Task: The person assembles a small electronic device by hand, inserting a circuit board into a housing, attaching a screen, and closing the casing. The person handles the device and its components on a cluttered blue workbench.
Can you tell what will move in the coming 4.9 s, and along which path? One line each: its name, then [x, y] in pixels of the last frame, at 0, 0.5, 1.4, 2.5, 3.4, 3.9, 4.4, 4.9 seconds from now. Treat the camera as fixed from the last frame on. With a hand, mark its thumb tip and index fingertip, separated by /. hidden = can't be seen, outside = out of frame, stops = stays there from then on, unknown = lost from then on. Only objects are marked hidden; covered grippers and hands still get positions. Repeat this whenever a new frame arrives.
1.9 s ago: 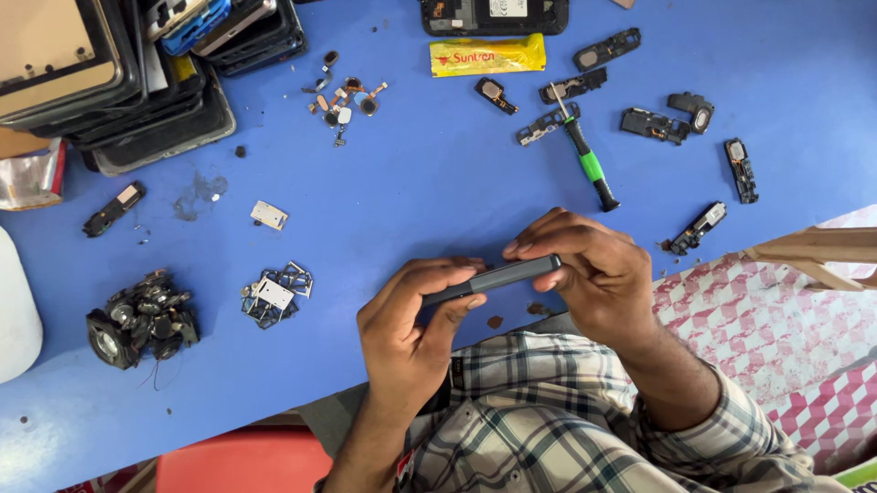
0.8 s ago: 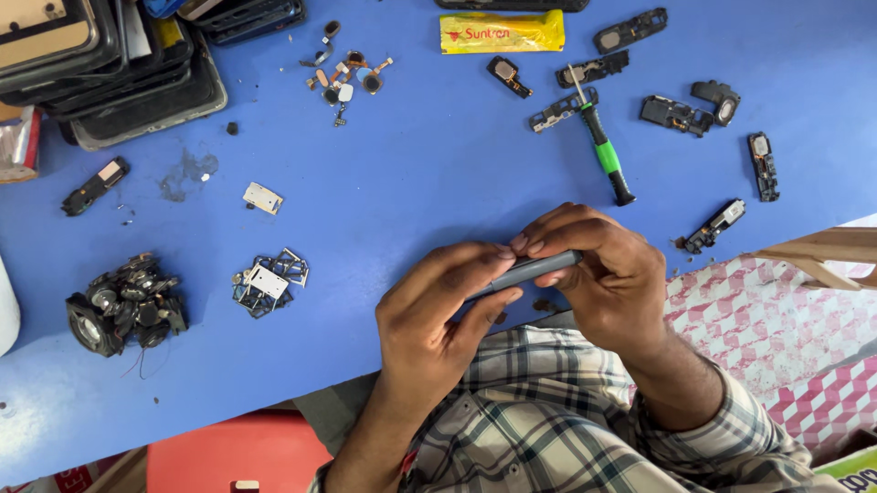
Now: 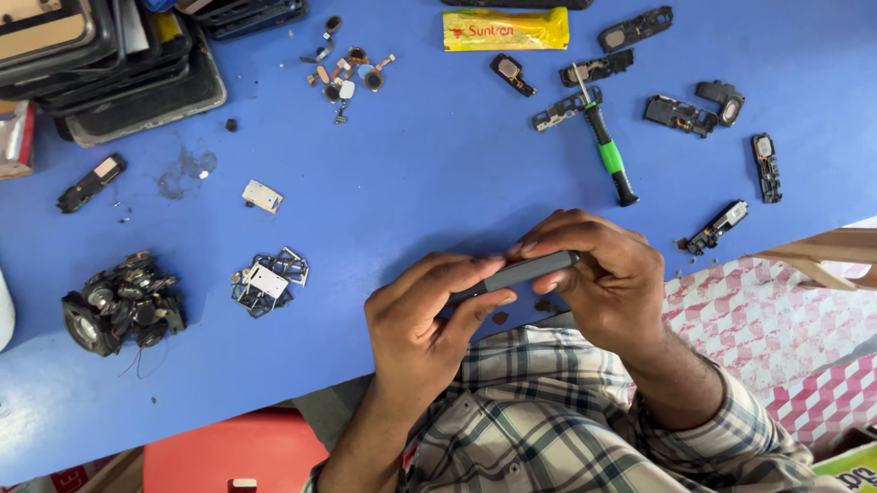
black keypad mobile phone: [507, 277] [515, 281] [496, 249] [514, 291] [525, 305] [523, 306] [507, 259] [525, 299]
left hand: [506, 290]/[494, 259] [477, 295]/[470, 280] [452, 253]/[433, 202] [505, 295]/[496, 276] [533, 321]/[518, 290] [531, 317]/[514, 292] [515, 298]/[488, 271] [540, 319]/[531, 263]
right hand: [539, 266]/[535, 247] [548, 285]/[552, 261] [502, 288]/[512, 231] [516, 305]/[524, 268] [521, 322]/[527, 284] [518, 326]/[524, 286] [541, 288]/[569, 193] [568, 320]/[556, 268]

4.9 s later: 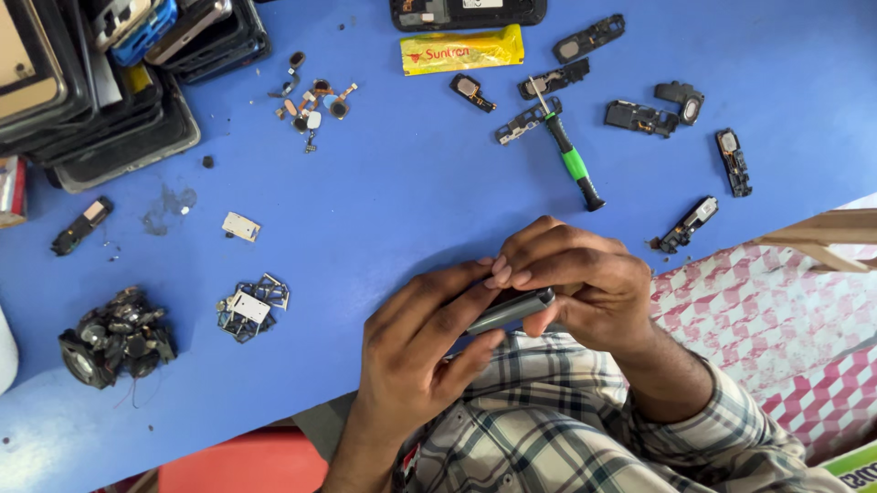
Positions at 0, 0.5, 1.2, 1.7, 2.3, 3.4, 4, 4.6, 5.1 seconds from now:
black keypad mobile phone: [491, 315] [483, 324] [476, 316] [477, 311] [481, 305] [454, 295] [472, 274] [466, 290] [469, 301]
left hand: [507, 334]/[494, 280] [490, 326]/[476, 294] [474, 304]/[464, 289] [471, 300]/[462, 278] [466, 328]/[450, 289] [471, 332]/[426, 263] [438, 312]/[402, 253] [448, 321]/[409, 281] [458, 352]/[419, 288]
right hand: [531, 334]/[519, 283] [530, 345]/[511, 309] [491, 344]/[486, 294] [482, 322]/[494, 288] [501, 329]/[503, 290] [474, 341]/[471, 286] [489, 305]/[502, 245] [492, 312]/[498, 229] [492, 349]/[485, 286]

